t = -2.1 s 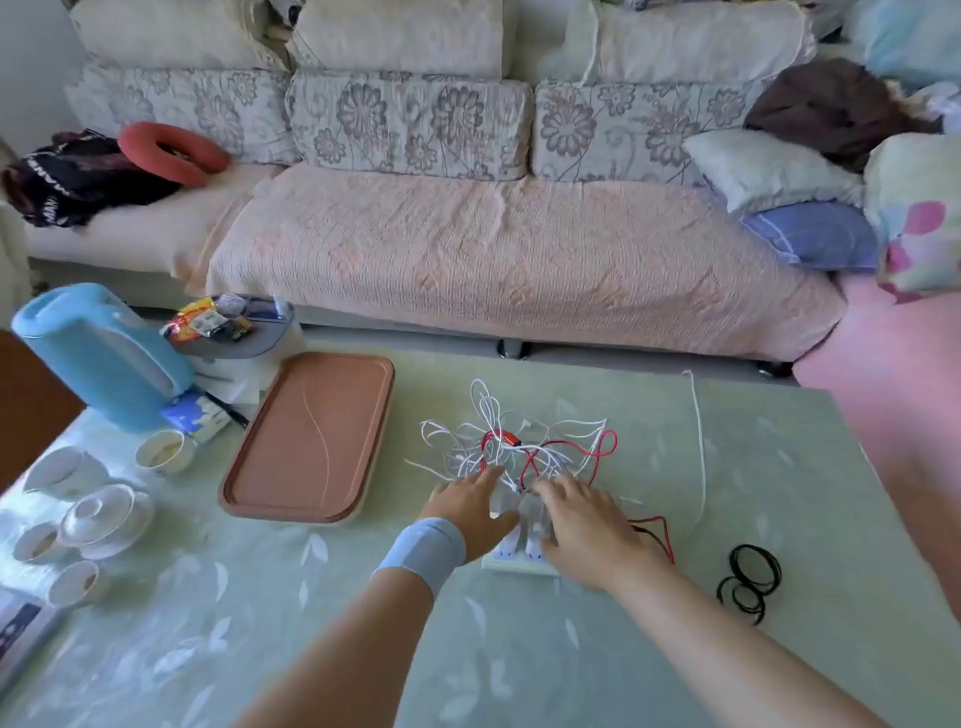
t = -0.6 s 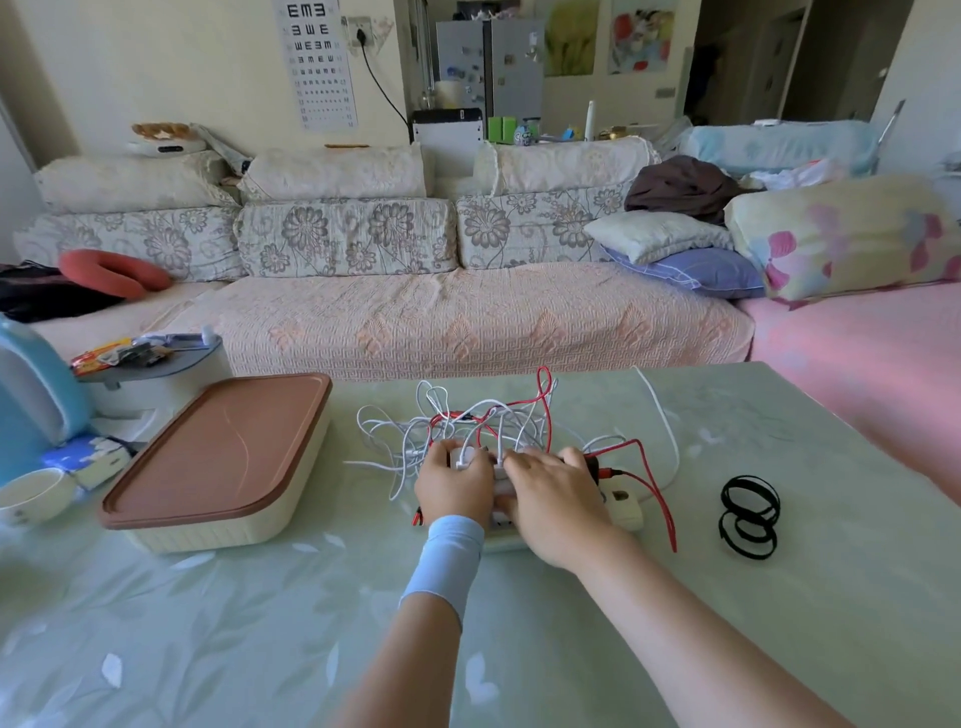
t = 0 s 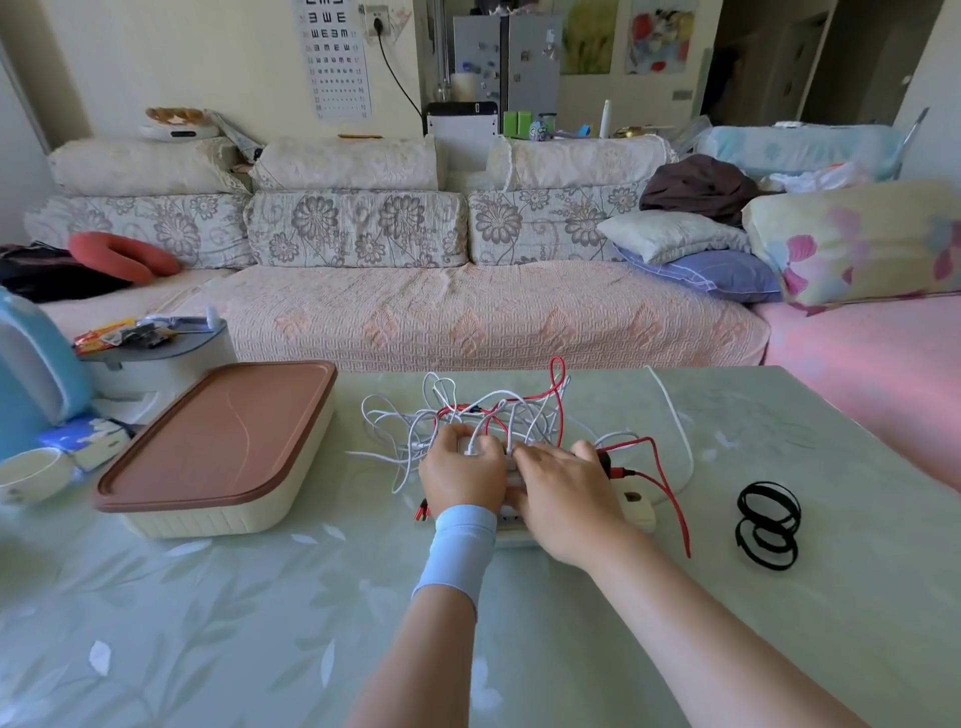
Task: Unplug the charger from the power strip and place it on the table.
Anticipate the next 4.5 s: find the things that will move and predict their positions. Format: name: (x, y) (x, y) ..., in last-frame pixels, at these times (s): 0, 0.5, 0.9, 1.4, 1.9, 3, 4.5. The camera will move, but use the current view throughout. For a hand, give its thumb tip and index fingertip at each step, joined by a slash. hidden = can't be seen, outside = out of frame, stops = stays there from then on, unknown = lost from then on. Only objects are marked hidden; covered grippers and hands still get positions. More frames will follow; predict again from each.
white rectangular charger with cable: hidden (458, 369) (411, 491) (263, 669) hidden (232, 650) (232, 650)
white rectangular charger with cable: (510, 479) (510, 479) (510, 479) (510, 479) (510, 479) hidden (538, 474)
tangle of white and red cables: (466, 420) (466, 420) (466, 420) (466, 420) (466, 420) (466, 420) (446, 423)
left hand: (478, 438)/(478, 440) (462, 359)/(463, 359) (452, 429)/(448, 434) (346, 602)/(313, 593) (254, 663)/(237, 634) (549, 459)/(531, 461) (502, 393)/(512, 416)
right hand: (503, 479)/(510, 457) (495, 481)/(501, 445) (505, 471)/(514, 451) (387, 589)/(352, 505) (339, 635)/(319, 559) (549, 481)/(541, 460) (553, 491)/(535, 466)

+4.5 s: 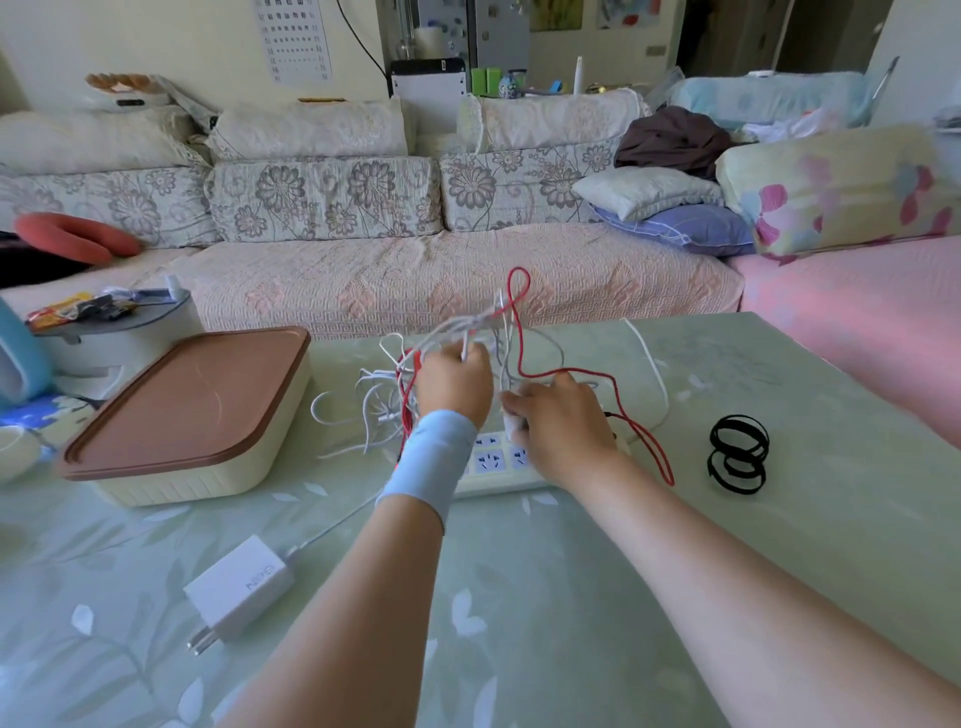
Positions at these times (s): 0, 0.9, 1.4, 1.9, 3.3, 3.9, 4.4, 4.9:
white rectangular charger with cable: (515, 420) (449, 481) (306, 610) (196, 673) (27, 678) stops
small black charger with white cable: (561, 429) (561, 429) (561, 429) (561, 429) (561, 429) (561, 429) (561, 429) (570, 397)
tangle of white and red cables: (420, 375) (398, 408) stops
left hand: (474, 338)/(485, 360) (375, 447)/(394, 441) (210, 611)/(219, 537) (166, 634)/(224, 584) (451, 473)/(489, 445) (487, 436)/(487, 429) (520, 431)/(528, 405) (529, 448)/(533, 395)
right hand: (530, 434)/(512, 411) (431, 480)/(434, 458) (286, 627)/(301, 576) (156, 678)/(204, 662) (526, 444)/(502, 439) (506, 421)/(520, 388) (532, 428)/(581, 424) (549, 392)/(573, 402)

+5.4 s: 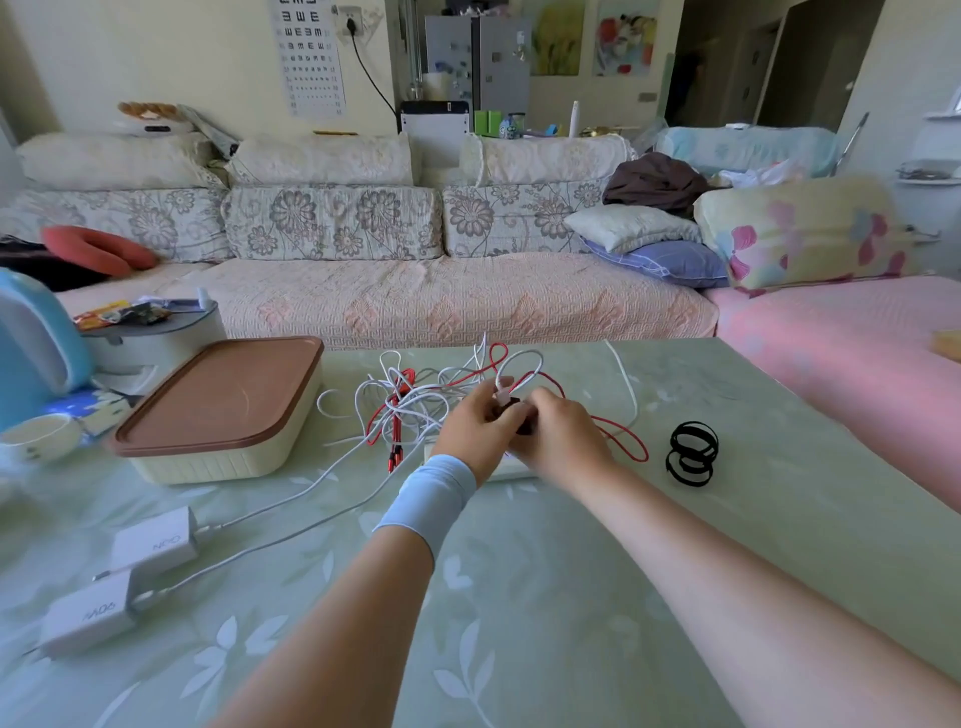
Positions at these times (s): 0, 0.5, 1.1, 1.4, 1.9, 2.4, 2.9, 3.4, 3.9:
small black charger with white cable: (514, 411) (369, 506) (148, 650) (180, 621) (229, 577) stops
left hand: (523, 413)/(524, 392) (350, 467)/(359, 488) (193, 601)/(217, 603) (269, 539)/(298, 528) (474, 415)/(495, 406) (509, 419)/(512, 387) (504, 431)/(509, 395) stops
right hand: (498, 425)/(529, 422) (425, 460)/(428, 441) (320, 531)/(321, 524) (333, 521)/(311, 523) (539, 409)/(519, 384) (524, 430)/(528, 406) (520, 425)/(531, 410) stops

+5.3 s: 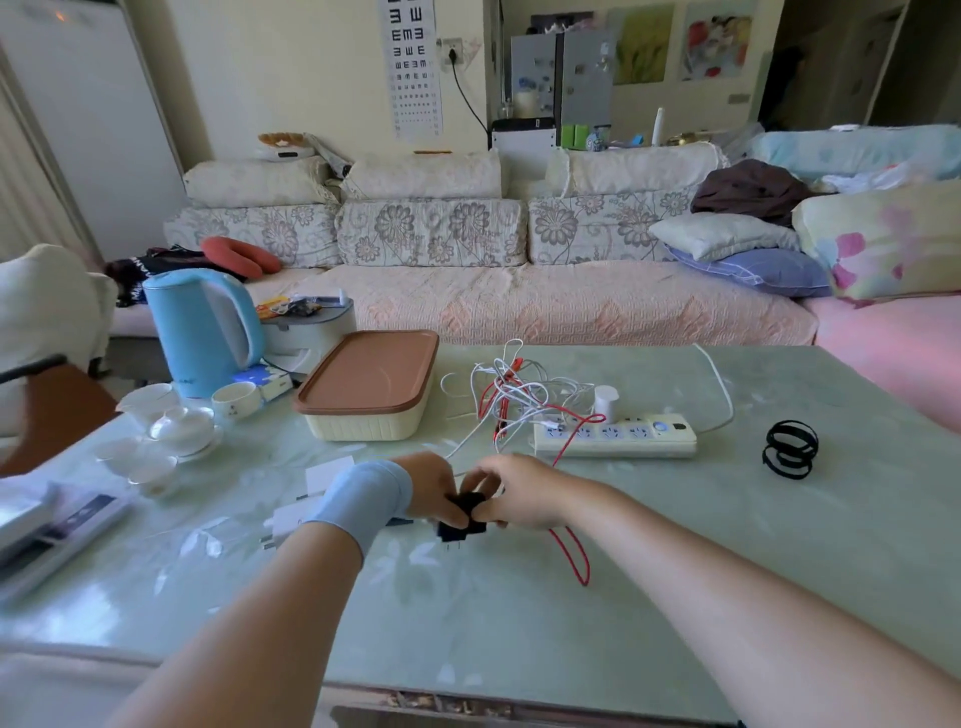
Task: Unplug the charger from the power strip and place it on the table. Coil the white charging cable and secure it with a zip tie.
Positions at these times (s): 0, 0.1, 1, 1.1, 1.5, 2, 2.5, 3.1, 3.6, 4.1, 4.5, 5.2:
large black charger with red cable: (461, 516) (442, 529) (372, 538) stops
rounded white charger with cable: (605, 402) (605, 402) (605, 402) (605, 402) (605, 402) (600, 398) (599, 392) (619, 358) (623, 540) (652, 588) (594, 576) (494, 573)
left hand: (467, 516)/(446, 503) (444, 530)/(431, 514) (442, 481)/(437, 451) (482, 442)/(477, 426) (588, 413)/(591, 396) (590, 421)/(584, 425) (594, 424)/(592, 414) (567, 403)/(570, 388) (584, 465)/(595, 437) (608, 483)/(605, 481) (556, 467)/(548, 462) (432, 432)/(463, 418)
right hand: (478, 513)/(464, 497) (459, 520)/(440, 516) (465, 457)/(478, 483) (502, 433)/(479, 438) (611, 402)/(626, 371) (586, 400)/(599, 385) (594, 391)/(602, 382) (606, 366)/(610, 339) (611, 513)/(602, 505) (636, 568)/(606, 544) (619, 467)/(587, 444) (543, 490)/(556, 517)

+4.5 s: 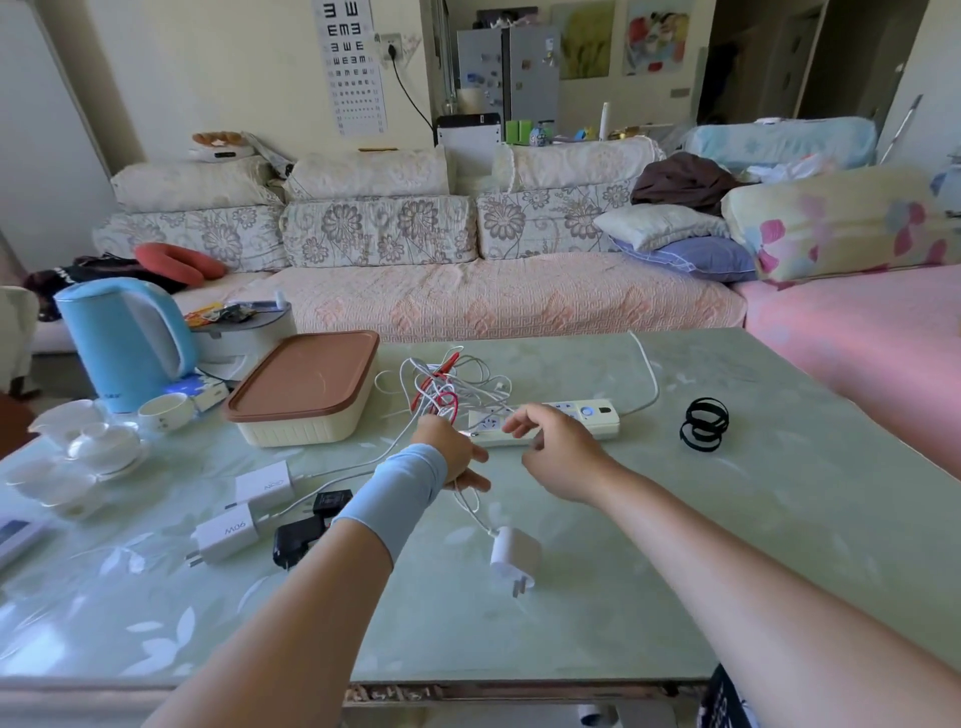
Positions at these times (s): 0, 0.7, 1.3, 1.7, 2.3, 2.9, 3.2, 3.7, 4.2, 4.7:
rounded white charger with cable: (515, 557) (412, 562) (422, 573) (468, 573) stops
left hand: (478, 456)/(471, 452) (352, 431)/(381, 415) (430, 470)/(477, 466) (511, 443)/(529, 435) (530, 414)/(529, 417) (503, 426)/(494, 428) (527, 417)/(515, 423) (518, 454)/(516, 441) (504, 417)/(499, 427) (493, 426)/(496, 427)
right hand: (535, 451)/(505, 432) (463, 479)/(475, 504) (539, 476)/(551, 440) (538, 457)/(539, 469) (598, 460)/(595, 467) (574, 417)/(568, 429) (591, 434)/(584, 413) (529, 435)/(553, 451) (580, 447)/(568, 429) (575, 378)/(604, 393)

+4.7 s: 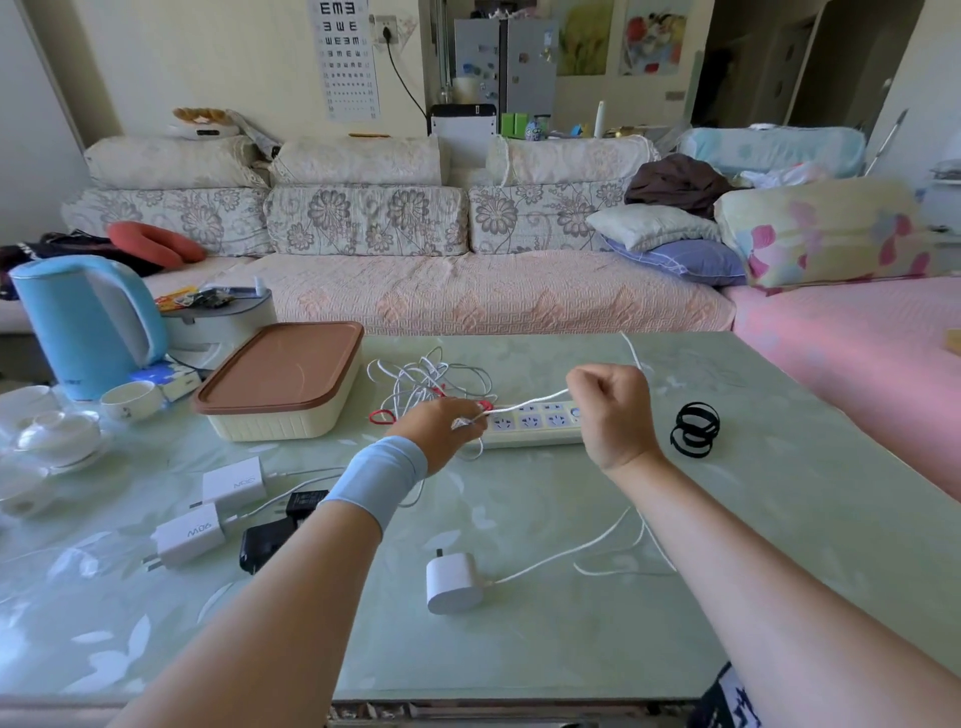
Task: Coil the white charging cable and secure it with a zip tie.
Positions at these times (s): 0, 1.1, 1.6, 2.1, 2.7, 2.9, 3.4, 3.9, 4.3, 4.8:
tangle of white and red cables: (425, 386) (418, 374) (408, 364) (427, 394) stops
black cable tie loop: hidden hidden hidden hidden hidden hidden (652, 453) (621, 425) (574, 413) (558, 465)
black cable tie loop: (691, 441) (691, 441) (691, 441) (691, 441) (686, 438) (685, 437) (653, 457) (626, 450) (638, 445) (646, 443)
left hand: (482, 426)/(485, 428) (454, 419)/(465, 383) (414, 420)/(424, 372) (487, 439)/(494, 431) (605, 422)/(614, 428) (648, 443)/(655, 433) (634, 442)/(643, 425) (620, 426)/(613, 430) (571, 417)/(584, 420) (557, 452)/(549, 472)
right hand: (571, 380)/(603, 396) (528, 405)/(512, 427) (532, 423)/(529, 436) (523, 488)/(533, 508) (649, 431)/(625, 433) (698, 450)/(669, 430) (663, 451)/(643, 442) (619, 443)/(625, 419) (656, 450)/(629, 449) (603, 432)/(585, 424)

